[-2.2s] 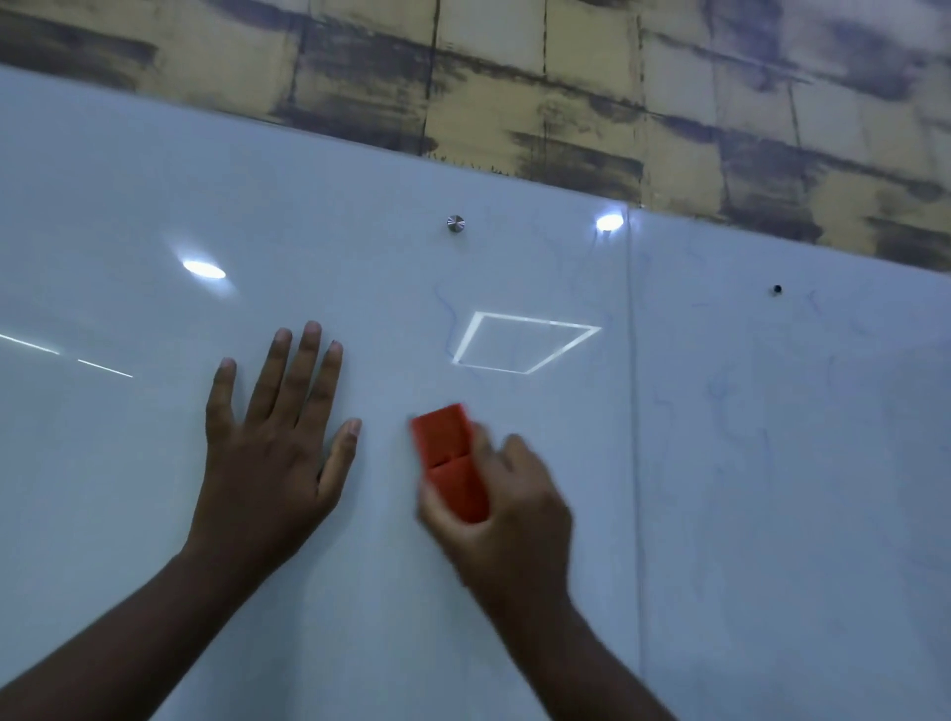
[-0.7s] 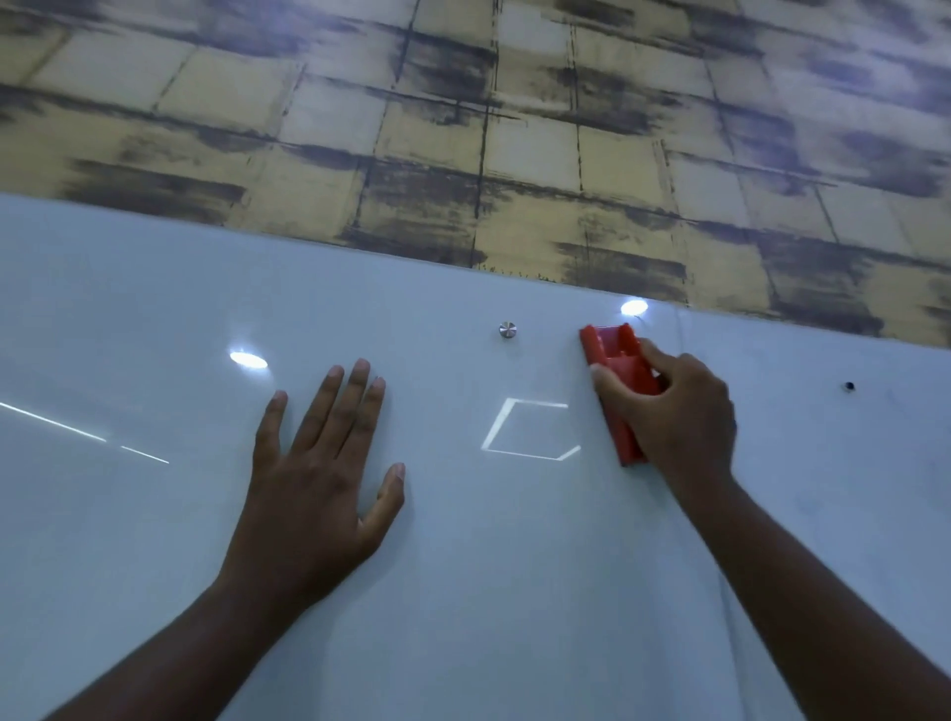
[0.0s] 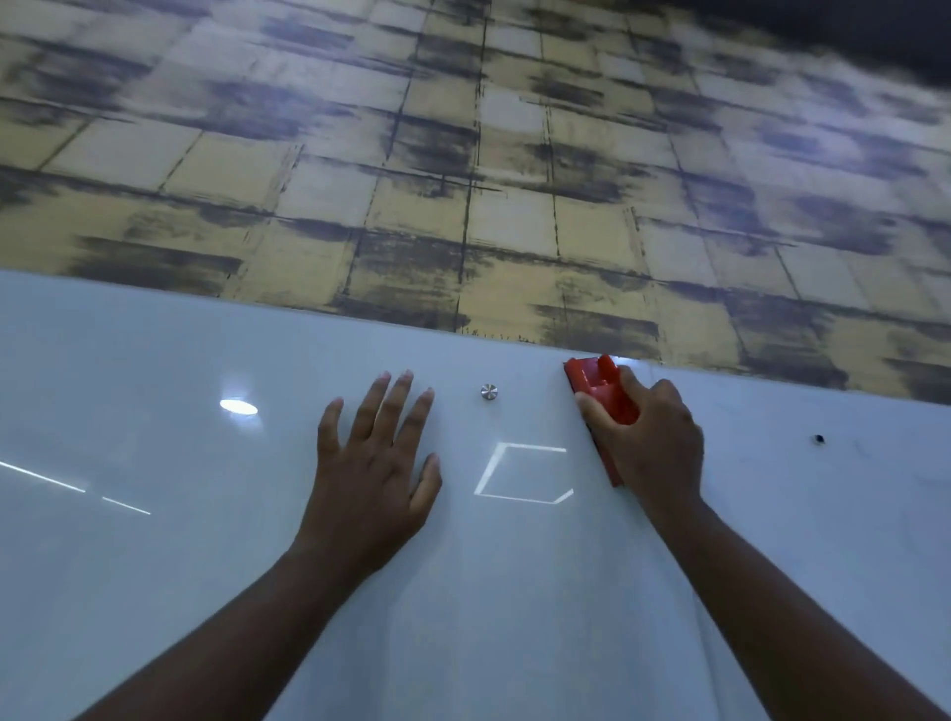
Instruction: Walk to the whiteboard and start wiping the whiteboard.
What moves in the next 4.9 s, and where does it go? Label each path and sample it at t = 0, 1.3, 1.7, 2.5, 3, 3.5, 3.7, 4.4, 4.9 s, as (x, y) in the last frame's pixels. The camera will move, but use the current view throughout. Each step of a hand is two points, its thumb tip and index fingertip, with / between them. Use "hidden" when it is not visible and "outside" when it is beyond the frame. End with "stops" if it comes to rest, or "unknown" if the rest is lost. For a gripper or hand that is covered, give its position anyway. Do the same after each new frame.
red whiteboard eraser: (603, 412) (586, 507) (590, 531) (499, 592) (626, 535) (537, 634) (610, 587) (860, 469) (773, 421)
left hand: (421, 459)/(413, 396) (428, 522)/(412, 446) (423, 567)/(409, 484) (427, 592)/(411, 503) (422, 604)/(409, 514) (438, 618)/(423, 527) (542, 626)/(521, 529) (686, 446)/(661, 393) (661, 448)/(642, 395)
right hand: (583, 391)/(623, 361) (579, 516)/(598, 463) (578, 542)/(609, 489) (494, 598)/(523, 525) (613, 543)/(649, 495) (526, 650)/(548, 565) (598, 605)/(619, 529) (851, 472)/(864, 438) (764, 414)/(776, 391)

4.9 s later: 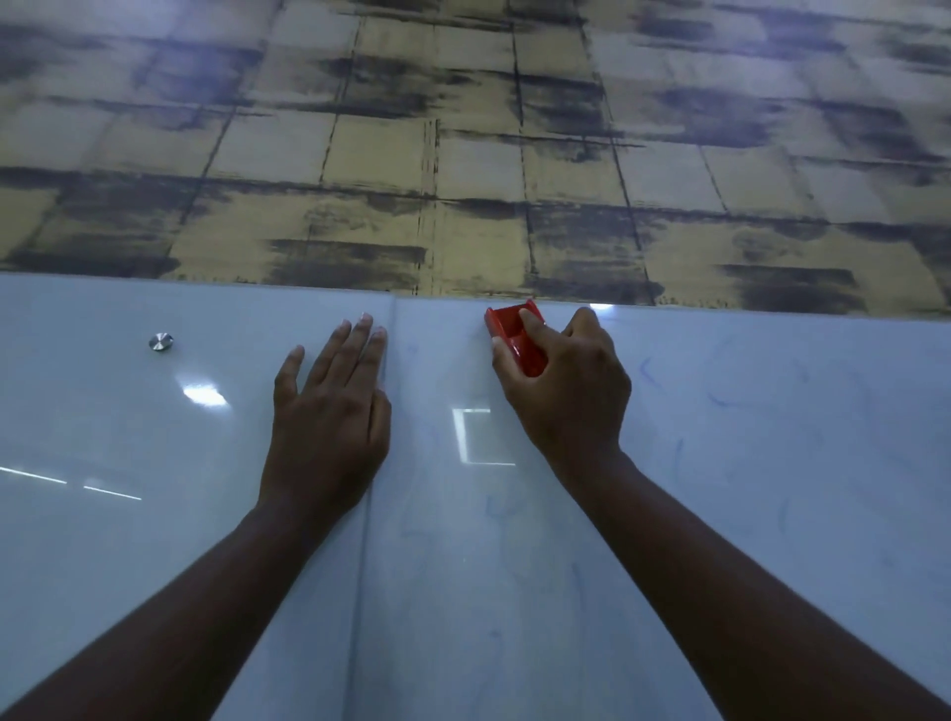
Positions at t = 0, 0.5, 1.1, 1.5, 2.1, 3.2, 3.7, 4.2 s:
red whiteboard eraser: (523, 346) (441, 345) (429, 376) (551, 384) (423, 523) (547, 502) (481, 613) (615, 581)
left hand: (369, 388)/(368, 329) (369, 388)/(362, 335) (367, 403)/(358, 348) (354, 439)/(346, 376) (344, 516)/(337, 442) (323, 628)/(316, 533) (318, 663)/(311, 564) outside/(294, 619)
right hand: (501, 338)/(533, 310) (426, 341)/(457, 303) (409, 373)/(445, 341) (533, 383)/(560, 348) (408, 544)/(426, 474) (540, 510)/(544, 465) (460, 645)/(470, 577) (599, 586)/(608, 531)

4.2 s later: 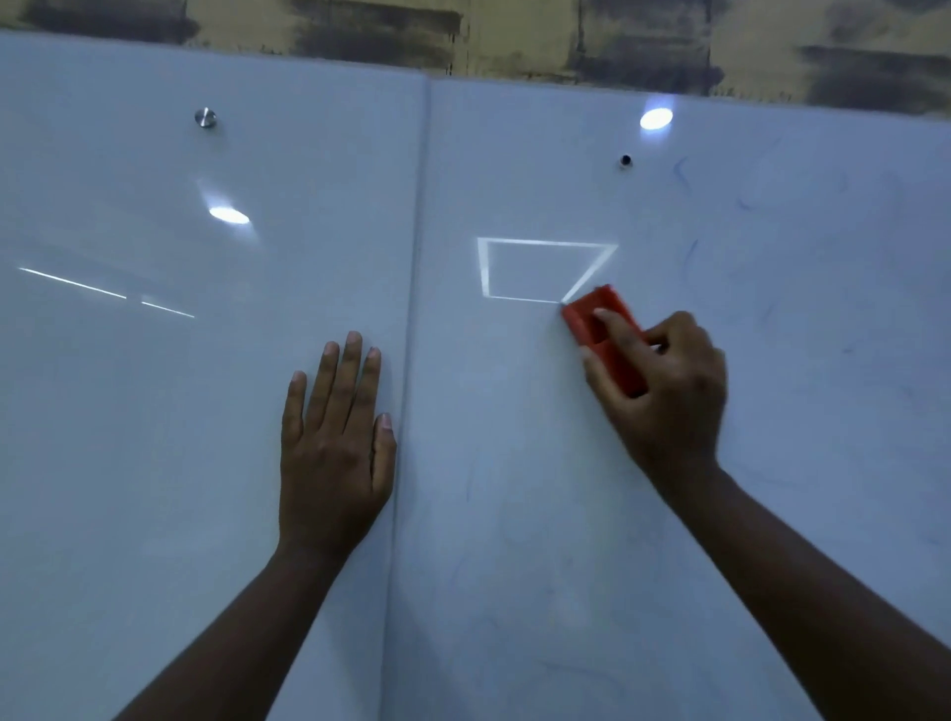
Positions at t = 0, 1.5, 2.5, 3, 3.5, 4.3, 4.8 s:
red whiteboard eraser: (611, 343) (464, 566) (462, 689) (628, 666) outside outside outside
left hand: (371, 417)/(360, 352) (366, 519)/(348, 453) (360, 586)/(341, 519) (352, 626)/(334, 560) (353, 652)/(333, 585) outside/(335, 651) outside/(342, 695)
right hand: (597, 346)/(613, 307) (459, 619)/(469, 546) outside/(482, 657) (603, 688)/(655, 633) outside outside outside

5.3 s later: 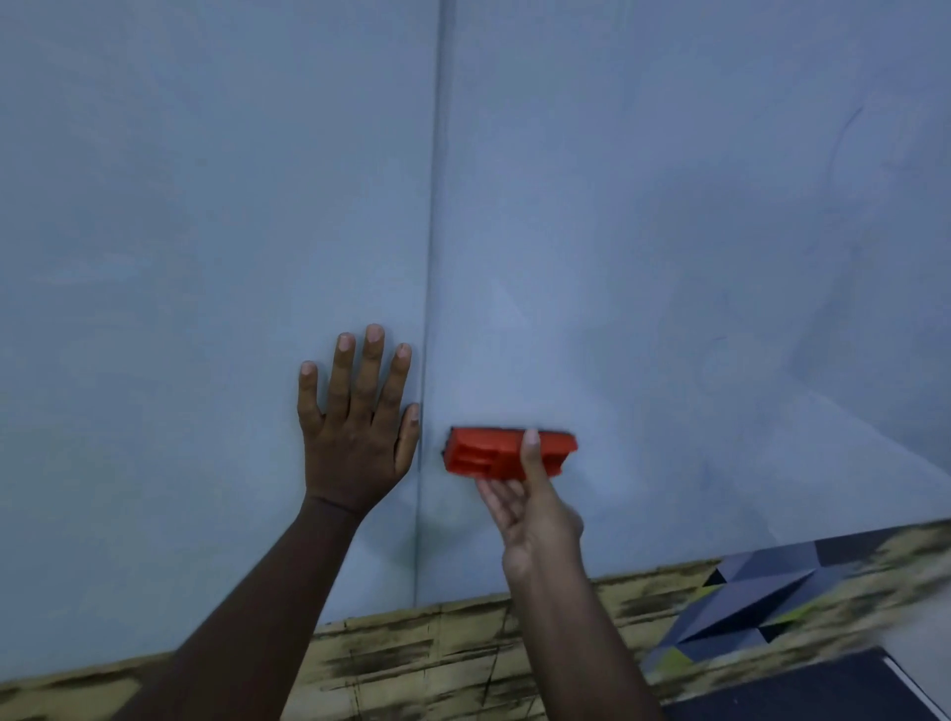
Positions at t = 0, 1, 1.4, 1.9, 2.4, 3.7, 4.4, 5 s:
red whiteboard eraser: (508, 452) (531, 471) (481, 574) (487, 532) (503, 530) (618, 574) (614, 501) (651, 527)
left hand: (406, 400)/(387, 342) (408, 450)/(396, 400) (408, 466)/(397, 422) (405, 484)/(399, 443) (403, 510)/(402, 467) (519, 472)/(514, 426) (484, 478)/(509, 428) (487, 431)/(487, 380)
right hand: (522, 440)/(507, 468) (543, 463)/(529, 484) (489, 565)/(481, 580) (501, 515)/(486, 527) (512, 519)/(501, 541) (627, 567)/(612, 579) (595, 495)/(598, 511) (648, 516)/(649, 532)

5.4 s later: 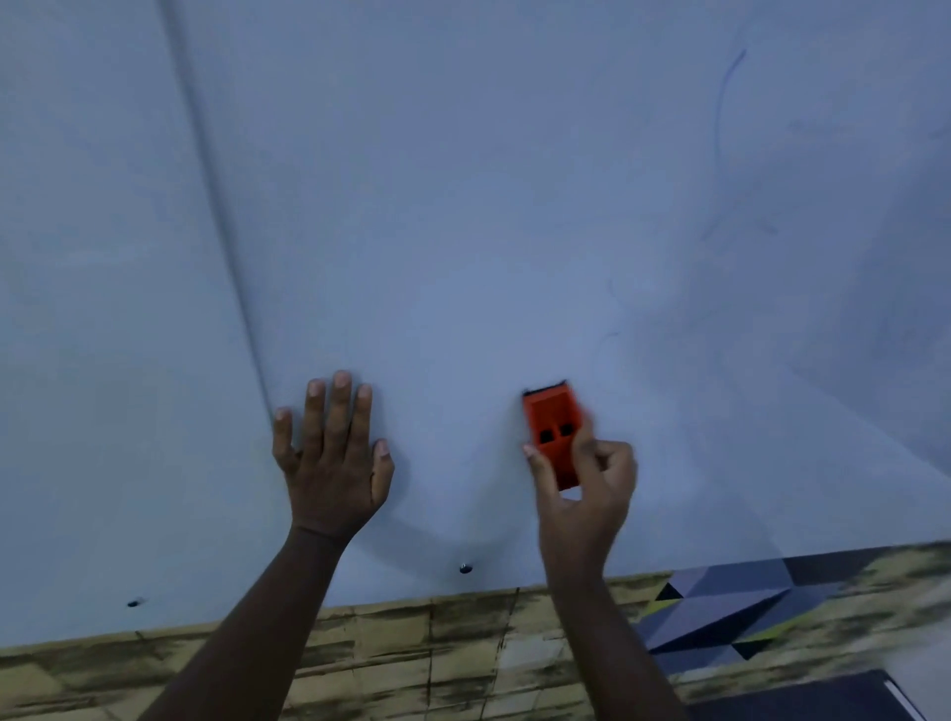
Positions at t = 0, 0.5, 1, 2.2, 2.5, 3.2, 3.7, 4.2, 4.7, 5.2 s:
red whiteboard eraser: (557, 434) (582, 437) (608, 535) (669, 273) (524, 256) (462, 201) (849, 87) outside outside outside
left hand: (373, 435)/(349, 381) (374, 440)/(348, 388) (375, 443)/(349, 391) (397, 250)/(362, 159) (399, 252)/(362, 163) (402, 254)/(355, 165) (368, 45)/outside (376, 65)/outside outside outside
right hand: (518, 459)/(560, 427) (563, 446)/(602, 425) (636, 513)/(621, 526) (619, 268)/(680, 238) (495, 276)/(555, 212) (444, 222)/(498, 143) (870, 19)/(923, 21) outside outside outside

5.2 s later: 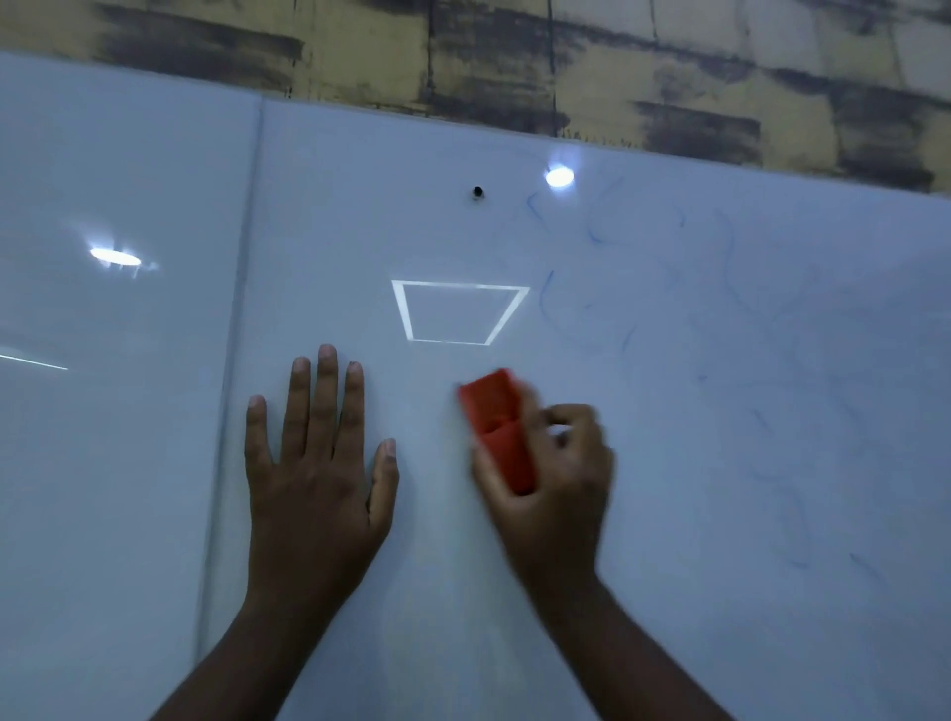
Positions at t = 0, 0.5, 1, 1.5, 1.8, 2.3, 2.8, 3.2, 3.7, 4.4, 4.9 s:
red whiteboard eraser: (502, 431) (600, 347) (663, 305) (495, 249) (576, 196) (551, 145) (487, 130) (639, 186) (568, 262) (770, 236) (690, 339)
left hand: (374, 443)/(336, 368) (392, 337)/(365, 254) (394, 306)/(370, 235) (397, 281)/(363, 215) (454, 253)/(435, 193) (461, 262)/(440, 196) (458, 262)/(439, 195) (458, 265)/(439, 199) (469, 302)/(474, 246) (585, 328)/(580, 264) (576, 331)/(577, 267)
right hand: (477, 441)/(524, 386) (584, 355)/(627, 310) (633, 296)/(676, 275) (474, 256)/(512, 203) (547, 195)/(595, 160) (538, 152)/(570, 108) (504, 152)/(512, 99) (636, 200)/(661, 160) (577, 286)/(572, 236) (760, 251)/(770, 212) (701, 364)/(700, 302)

